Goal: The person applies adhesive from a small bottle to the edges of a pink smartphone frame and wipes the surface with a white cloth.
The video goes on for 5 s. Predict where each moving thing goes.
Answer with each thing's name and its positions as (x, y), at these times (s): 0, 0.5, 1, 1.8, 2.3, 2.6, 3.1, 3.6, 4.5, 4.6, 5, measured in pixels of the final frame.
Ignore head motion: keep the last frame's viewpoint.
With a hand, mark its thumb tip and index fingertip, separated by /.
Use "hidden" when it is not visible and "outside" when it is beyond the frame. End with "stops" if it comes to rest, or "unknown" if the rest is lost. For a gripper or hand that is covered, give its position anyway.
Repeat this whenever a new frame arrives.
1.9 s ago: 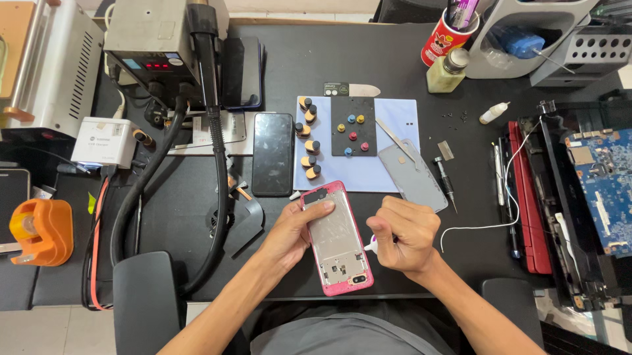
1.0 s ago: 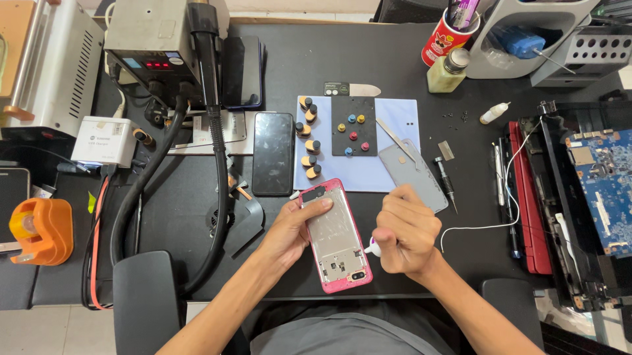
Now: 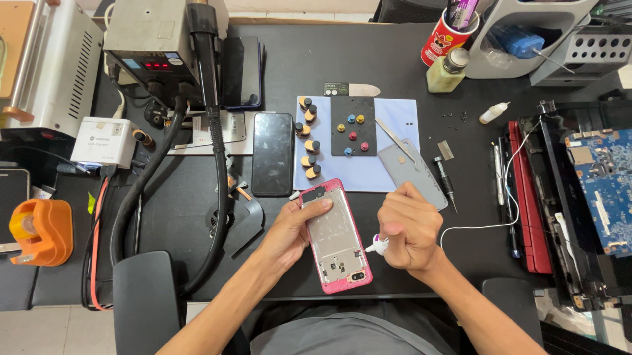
pink smartphone frame: (336, 236) (334, 234) (331, 232) (328, 229) (327, 227) (327, 225) (326, 225) (326, 225) (335, 241) (337, 250) (349, 233)
white adhesive tube: (383, 244) (381, 246) (379, 246) (377, 248) (377, 250) (377, 250) (377, 251) (377, 253) (406, 219) (425, 208) (457, 213)
left hand: (327, 202)/(331, 199) (326, 201)/(329, 196) (324, 199)/(328, 196) (321, 197)/(327, 196) (319, 196)/(325, 193) (318, 194)/(322, 193) (318, 194)/(322, 193) (317, 194)/(322, 192) (330, 211)/(331, 210) (332, 222)/(333, 217) (315, 239)/(322, 232)
right hand: (383, 218)/(389, 234) (379, 222)/(390, 236) (376, 223)/(387, 234) (373, 223)/(387, 236) (370, 227)/(382, 234) (368, 230)/(380, 234) (370, 230)/(381, 237) (367, 232)/(381, 237) (439, 182)/(417, 209) (478, 166)/(433, 198) (460, 162)/(453, 193)

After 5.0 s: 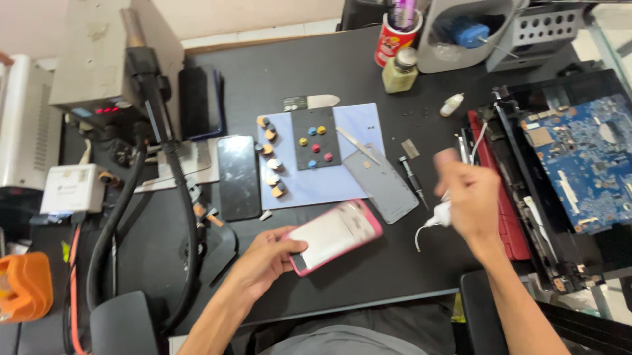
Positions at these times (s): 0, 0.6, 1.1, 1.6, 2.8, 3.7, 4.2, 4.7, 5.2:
pink smartphone frame: (332, 237) (339, 221) (342, 215) (353, 213) stops
white adhesive tube: (443, 213) (442, 235) (441, 251) (453, 261) (366, 220) (351, 215) stops
gray phone back cover: (380, 183) (380, 183) (399, 185) (417, 191) (342, 282) (332, 278) stops
metal tweezers: (357, 146) (357, 146) (378, 136) (386, 142) stops
left hand: (303, 243)/(311, 235) (338, 246)/(325, 235) (336, 235)/(330, 230) (331, 248)/(312, 225) (359, 263)/(381, 249) (359, 265)/(377, 247) (359, 264)/(373, 245) (358, 263)/(369, 246) (356, 261)/(367, 244)
right hand: (443, 161)/(440, 192) (380, 212)/(422, 185) (399, 220)/(409, 225) (420, 220)/(410, 225) (355, 198)/(374, 199) (331, 190)/(343, 196) (335, 189)/(335, 193) (341, 184)/(338, 188) (345, 184)/(340, 189)

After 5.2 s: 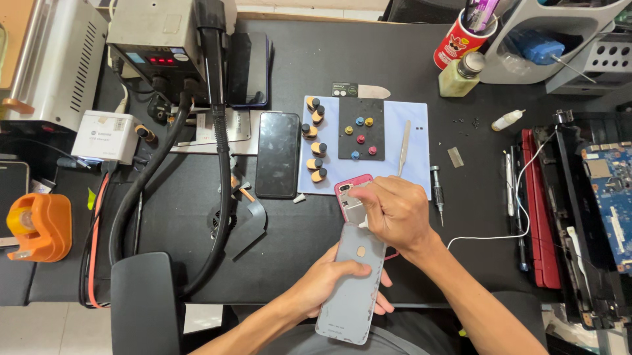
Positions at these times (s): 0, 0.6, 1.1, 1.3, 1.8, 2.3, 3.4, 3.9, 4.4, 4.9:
white adhesive tube: (368, 221) (372, 221) (374, 221) (375, 220) (378, 220) (380, 219) (381, 219) (382, 219) (394, 209) (407, 184)
gray phone back cover: (352, 283) (350, 282) (349, 281) (348, 280) (347, 278) (346, 278) (346, 274) (345, 272) (342, 267) (339, 263)
left hand: (364, 267)/(375, 250) (363, 267)/(374, 246) (363, 264)/(375, 244) (363, 264)/(376, 244) (362, 263)/(374, 245) (360, 259)/(373, 247) (359, 259)/(370, 243) (357, 258)/(372, 221) (354, 248)/(369, 240) (348, 246)/(365, 232)
right hand: (360, 188)/(354, 193) (363, 188)/(359, 191) (368, 187)/(361, 191) (368, 186)/(363, 189) (371, 186)/(364, 190) (373, 185)/(370, 190) (377, 184)/(372, 188) (376, 184)/(372, 188) (403, 161)/(394, 186) (426, 150)/(399, 173)

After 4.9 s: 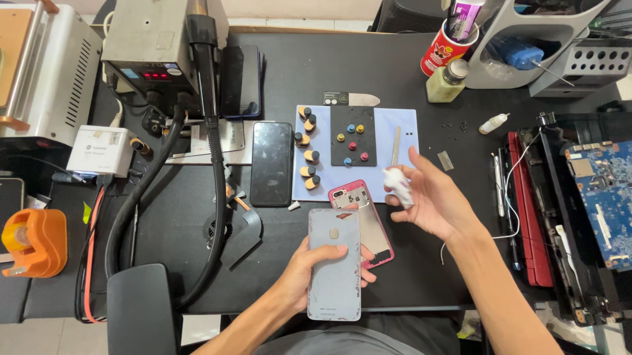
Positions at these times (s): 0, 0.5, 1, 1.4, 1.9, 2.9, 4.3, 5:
white adhesive tube: (398, 185) (402, 197) (378, 229) (374, 226) (382, 229) (387, 227) (395, 232) (399, 224)
gray phone back cover: (334, 264) (334, 262) (339, 267) (341, 273) (346, 281) (346, 280) (361, 286) (336, 265)
left hand: (342, 248)/(358, 234) (341, 244)/(357, 232) (349, 258)/(365, 238) (351, 265)/(369, 247) (355, 273)/(370, 257) (357, 277)/(374, 256) (366, 292)/(381, 235) (344, 254)/(363, 223)
right hand: (415, 152)/(390, 175) (421, 200)/(408, 184) (388, 236)/(377, 220) (388, 234)/(376, 219) (395, 231)/(373, 213) (400, 230)/(386, 219) (388, 241)/(389, 216) (396, 236)/(413, 204)

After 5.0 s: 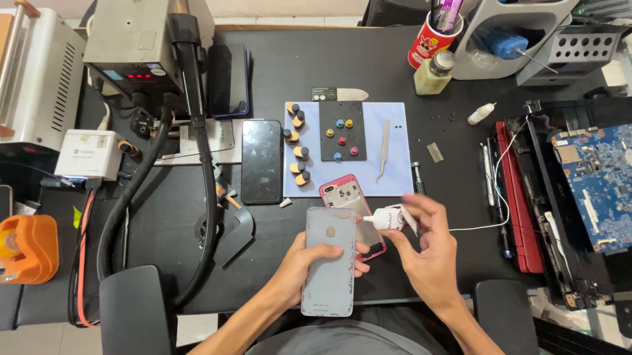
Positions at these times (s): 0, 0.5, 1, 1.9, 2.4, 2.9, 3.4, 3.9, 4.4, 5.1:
white adhesive tube: (391, 218) (383, 220) (380, 221) (378, 223) (377, 225) (375, 225) (373, 227) stops
left hand: (336, 250)/(356, 218) (341, 253)/(351, 224) (342, 258)/(351, 217) (340, 252)/(351, 225) (339, 252)/(351, 220) (337, 250)/(349, 222) (336, 249)/(349, 225) (336, 246)/(348, 229) (335, 244)/(345, 219) (334, 243)/(342, 216)
right hand: (389, 230)/(404, 198) (385, 227)/(388, 203) (386, 229)/(383, 205) (388, 231)/(380, 207) (390, 232)/(379, 209) (387, 235)/(377, 210) (385, 235)/(375, 211) (386, 237)/(375, 213) stops

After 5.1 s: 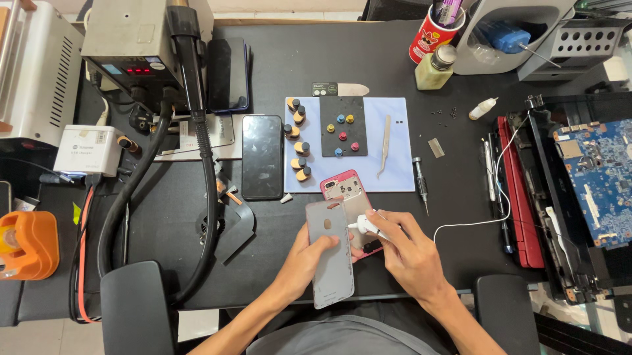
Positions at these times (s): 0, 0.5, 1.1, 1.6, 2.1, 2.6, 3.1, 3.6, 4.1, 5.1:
white adhesive tube: (369, 227) (366, 232) (365, 227) (363, 225) (379, 212) (366, 221) (365, 219) (364, 220) (363, 222) (360, 227)
gray phone back cover: (330, 253) (329, 253) (332, 258) (342, 265) (343, 265) (345, 268) (343, 267) (344, 266) (344, 265) (342, 261)
left hand: (333, 239)/(342, 212) (330, 239)/(337, 210) (332, 240)/(342, 220) (342, 250)/(354, 225) (343, 249)/(357, 227) (347, 250)/(362, 234) (345, 248)/(360, 237) (345, 246)/(362, 244) (344, 246)/(357, 237) (340, 240)/(350, 214)
right hand: (383, 236)/(372, 212) (381, 247)/(366, 220) (366, 238)/(367, 216) (340, 234)/(363, 219) (391, 174)/(381, 196) (368, 183)/(373, 205) (371, 180)/(373, 203) (368, 183)/(372, 208) (366, 185)/(369, 209) (362, 187)/(365, 213)

